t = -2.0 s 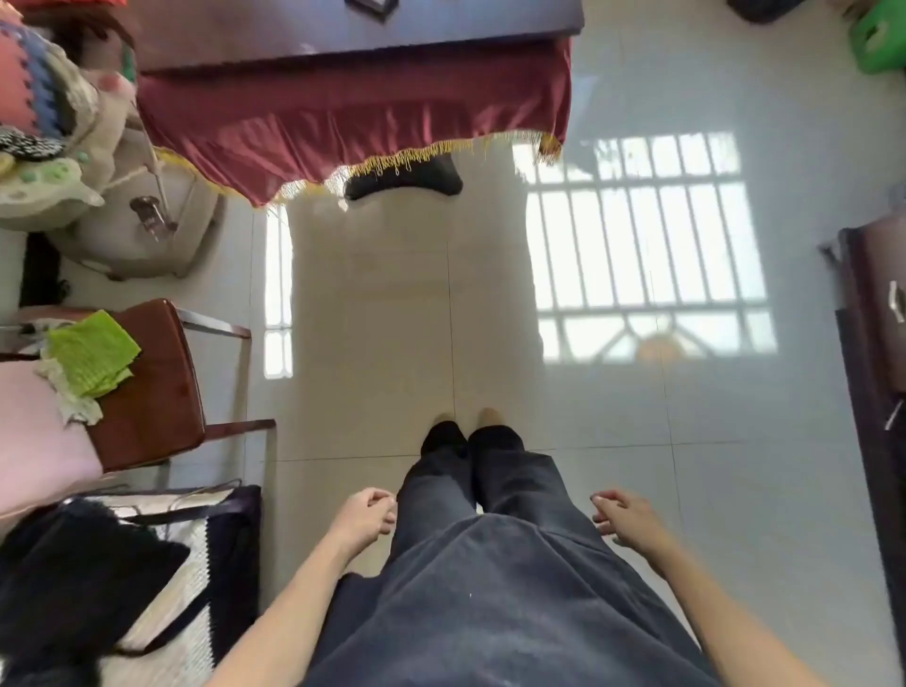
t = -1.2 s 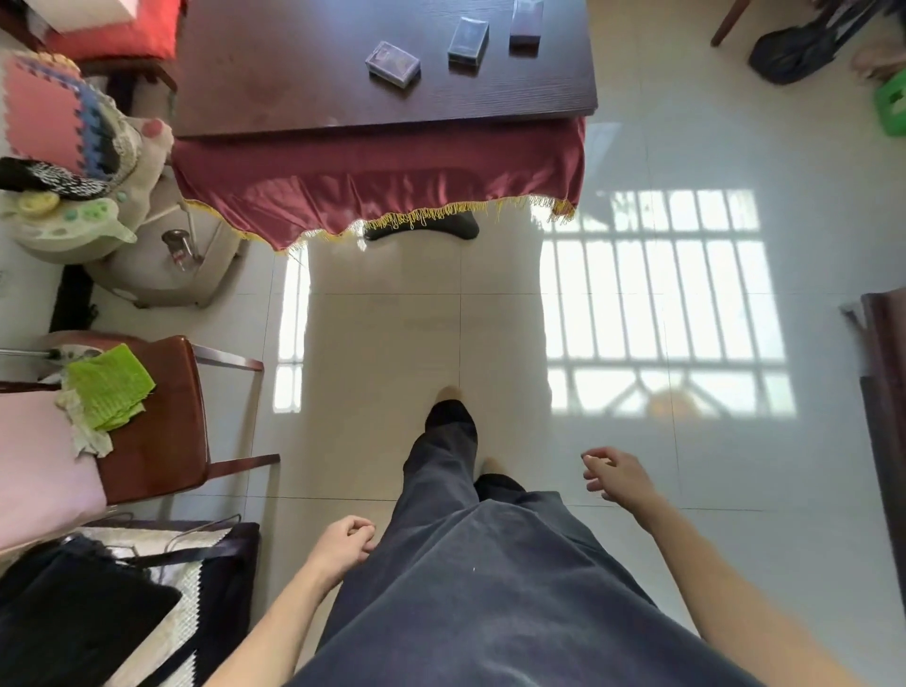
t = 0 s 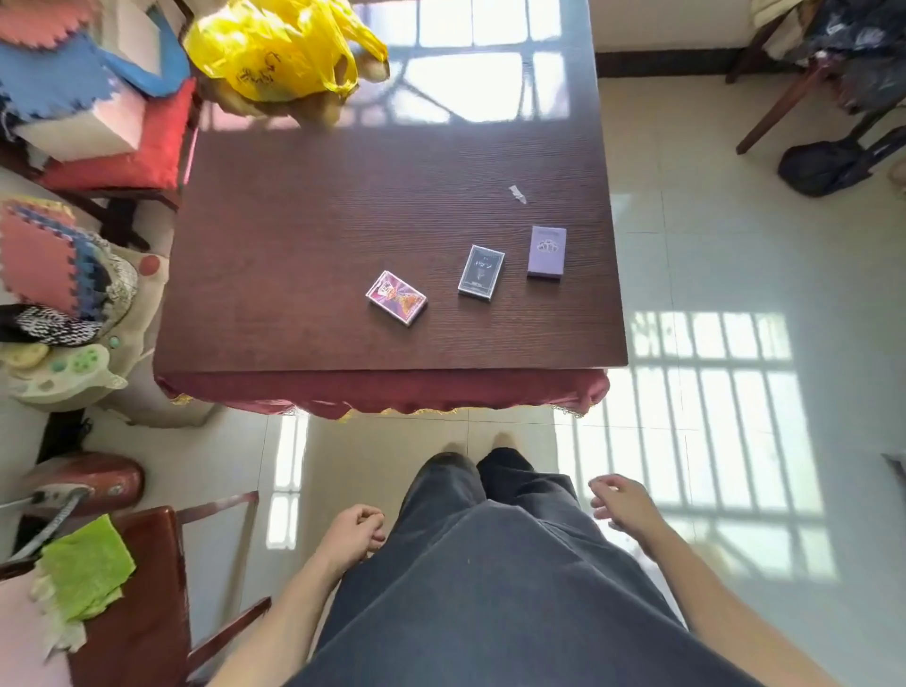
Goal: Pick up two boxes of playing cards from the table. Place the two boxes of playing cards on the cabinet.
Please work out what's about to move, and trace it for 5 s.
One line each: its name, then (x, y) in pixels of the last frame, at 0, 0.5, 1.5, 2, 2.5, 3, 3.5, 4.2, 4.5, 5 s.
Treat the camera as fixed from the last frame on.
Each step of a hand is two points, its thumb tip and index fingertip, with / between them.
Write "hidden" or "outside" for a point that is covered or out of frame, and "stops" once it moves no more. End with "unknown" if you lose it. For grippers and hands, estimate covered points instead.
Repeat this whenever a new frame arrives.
pink patterned playing card box: (396, 297) (396, 297) (405, 294) (423, 315) (458, 358) (528, 431) (661, 589) (880, 611) outside outside
dark blue playing card box: (481, 272) (481, 272) (474, 271) (514, 287) (583, 423) (580, 608) outside outside outside outside
left hand: (376, 523)/(381, 526) (367, 413)/(375, 417) (419, 307)/(405, 279) (433, 308)/(429, 302) (466, 347)/(464, 360) (548, 435)/(538, 430) (697, 615)/(669, 589) outside/(883, 614) outside outside
right hand: (595, 492)/(590, 496) (553, 407)/(545, 408) (475, 293)/(469, 255) (510, 281)/(515, 282) (603, 410)/(578, 418) (596, 608)/(587, 600) outside outside outside outside

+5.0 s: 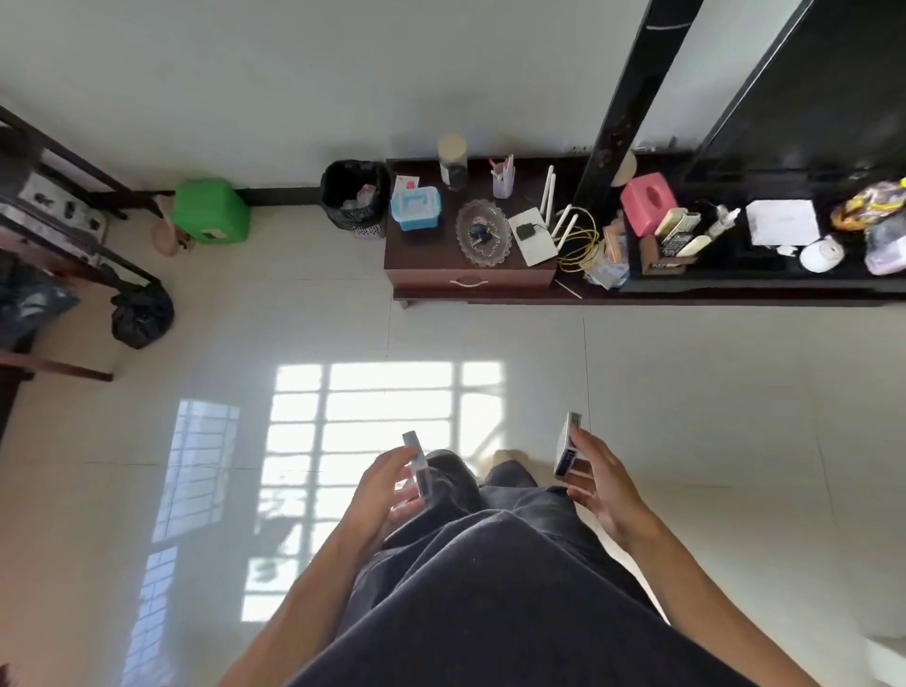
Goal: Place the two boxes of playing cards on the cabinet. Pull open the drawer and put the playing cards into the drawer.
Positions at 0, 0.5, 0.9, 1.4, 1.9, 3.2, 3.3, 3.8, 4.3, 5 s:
pink patterned playing card box: (418, 465) (371, 339) (395, 259) (411, 229) (407, 241) (407, 251) stops
dark blue playing card box: (566, 443) (523, 317) (513, 260) (493, 222) (448, 231) (435, 247) stops
left hand: (420, 455)/(425, 459) (368, 320)/(373, 334) (392, 234)/(396, 257) (418, 204)/(403, 225) (418, 239)/(403, 227) (427, 272)/(426, 269) (431, 276)/(431, 280) (433, 264)/(438, 269) (432, 269)/(435, 274) (431, 287)/(430, 289)
right hand: (569, 434)/(563, 437) (522, 299)/(522, 311) (512, 240)/(514, 256) (485, 209)/(495, 213) (439, 237)/(448, 223) (441, 268)/(440, 262) (450, 281)/(450, 279) (467, 292)/(469, 280) (467, 295)/(470, 288) (492, 293)/(495, 298)

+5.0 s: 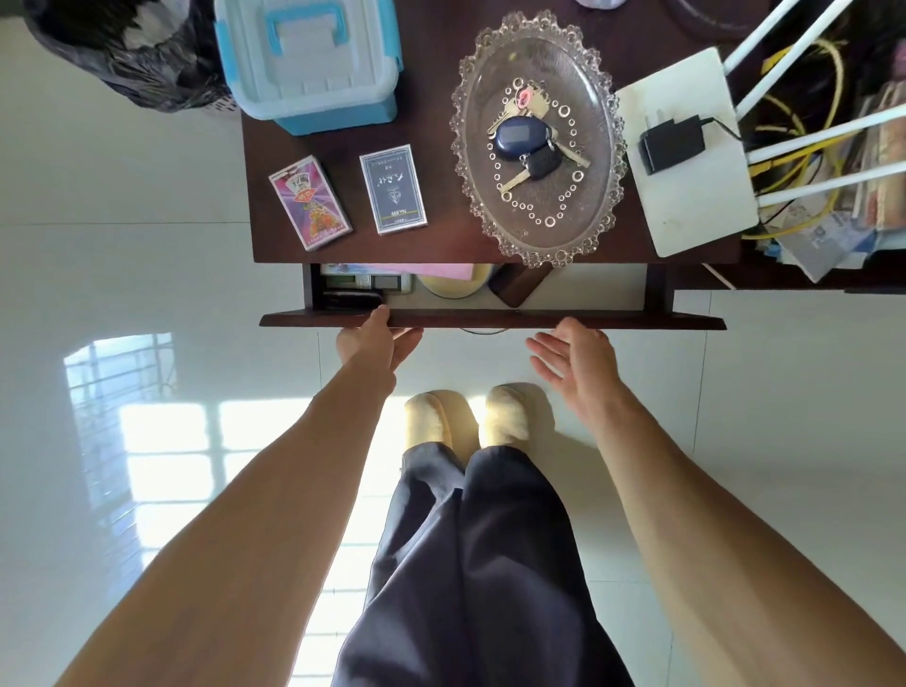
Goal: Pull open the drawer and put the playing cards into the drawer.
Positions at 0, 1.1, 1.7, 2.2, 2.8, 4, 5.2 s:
pink patterned playing card box: (310, 203) (310, 203) (310, 203) (310, 203) (312, 200) (491, 369) (524, 388)
dark blue playing card box: (394, 188) (394, 188) (394, 188) (394, 188) (382, 194) (596, 352) (612, 350)
dark wooden drawer: (488, 302) (491, 350) (486, 365) stops
left hand: (389, 311)/(387, 317) (391, 394)/(394, 401) (396, 432)/(404, 444) (336, 276)/(289, 236) (323, 248)/(319, 175) (518, 390)/(471, 349) (508, 383)/(492, 370)
right hand: (555, 330)/(554, 327) (566, 395)/(566, 398) (543, 437)/(533, 461) (393, 291)/(393, 248) (403, 227)/(357, 161) (575, 357)/(614, 347) (542, 376)/(544, 375)

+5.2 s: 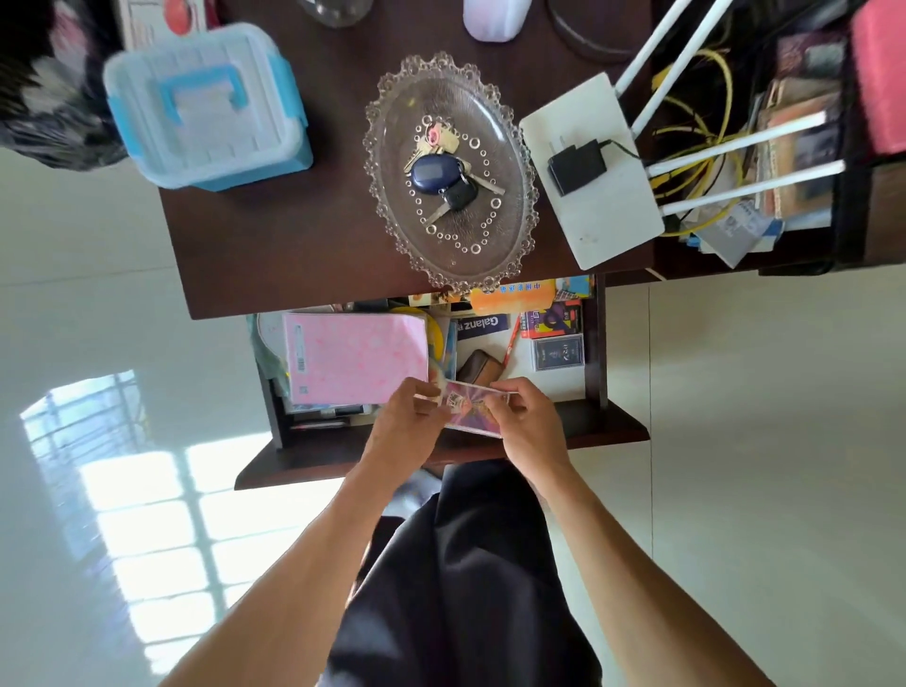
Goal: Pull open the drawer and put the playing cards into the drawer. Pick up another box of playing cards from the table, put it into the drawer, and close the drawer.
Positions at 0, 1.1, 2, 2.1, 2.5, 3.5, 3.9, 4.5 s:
pink patterned playing card box: (471, 408) (545, 384) (565, 384) (565, 384) (565, 384) (565, 384) hidden hidden
left hand: (455, 408)/(439, 396) (463, 423)/(466, 412) (453, 421)/(455, 414) (438, 424)/(442, 418) (323, 591)/(327, 579) unknown
right hand: (486, 395)/(490, 392) (532, 388)/(562, 381) (524, 395)/(530, 385) (526, 397)/(530, 386) (576, 522)/(567, 537) unknown

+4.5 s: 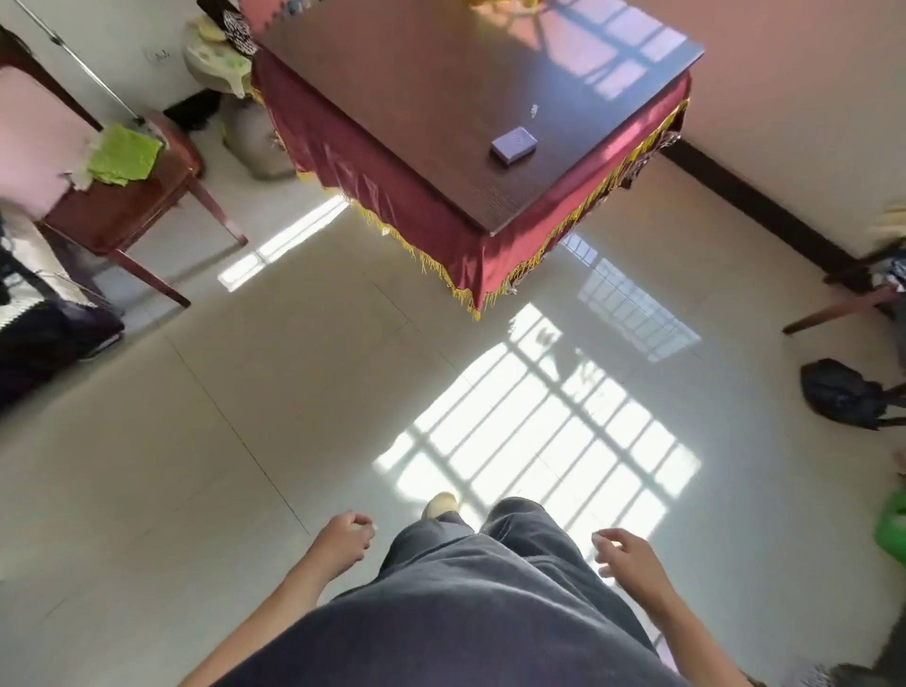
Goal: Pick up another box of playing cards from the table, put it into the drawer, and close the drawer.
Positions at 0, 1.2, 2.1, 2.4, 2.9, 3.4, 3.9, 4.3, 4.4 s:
lavender playing card box: (514, 144) (514, 144) (514, 144) (512, 144) (501, 148) (436, 254) (234, 377) (210, 472) (221, 498)
left hand: (374, 534)/(374, 535) (256, 235)/(260, 240) (358, 134)/(358, 141) (363, 127)/(364, 131) (347, 129)/(348, 134) (348, 159)/(347, 166) (376, 245)/(377, 250) (378, 342)/(379, 346) (382, 350)/(383, 354)
right hand: (600, 549)/(594, 551) (437, 237)/(434, 243) (493, 147)/(507, 145) (499, 150)/(518, 124) (482, 142)/(512, 135) (421, 221)/(444, 256) (244, 346)/(236, 381) (223, 445)/(212, 471) (233, 472)/(227, 502)

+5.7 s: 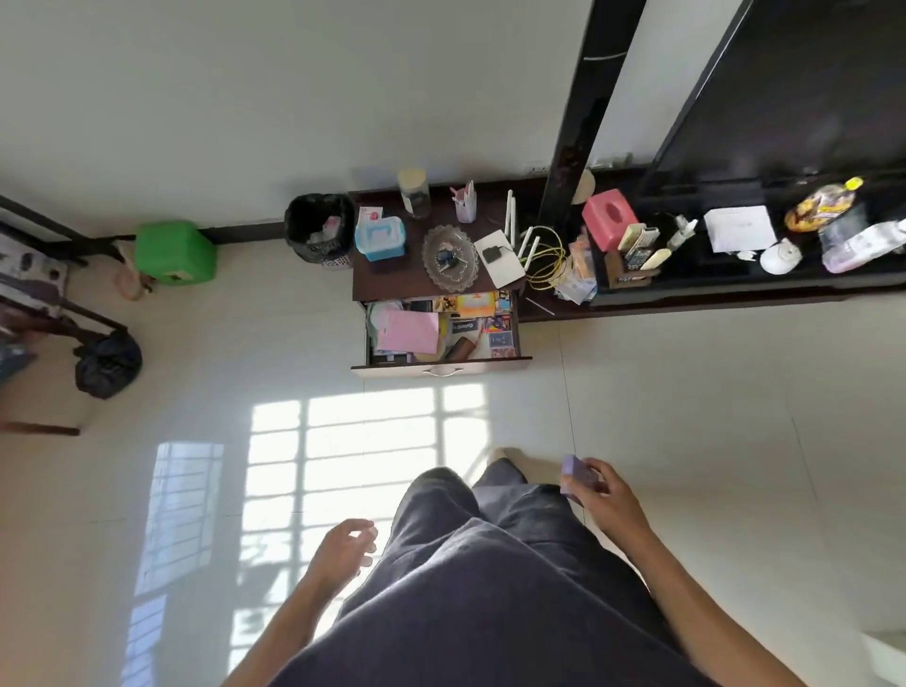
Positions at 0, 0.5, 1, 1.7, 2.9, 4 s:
lavender playing card box: (580, 475) (530, 352) (496, 298) (488, 321) (496, 354) (493, 346)
left hand: (370, 541)/(373, 541) (346, 438)/(348, 439) (360, 314)/(365, 317) (415, 352)/(418, 353) (410, 364)/(416, 376) (404, 364)/(407, 365)
right hand: (561, 482)/(575, 469) (511, 350)/(526, 349) (475, 293)/(494, 291) (470, 323)/(490, 317) (486, 357)/(503, 343) (491, 362)/(487, 368)

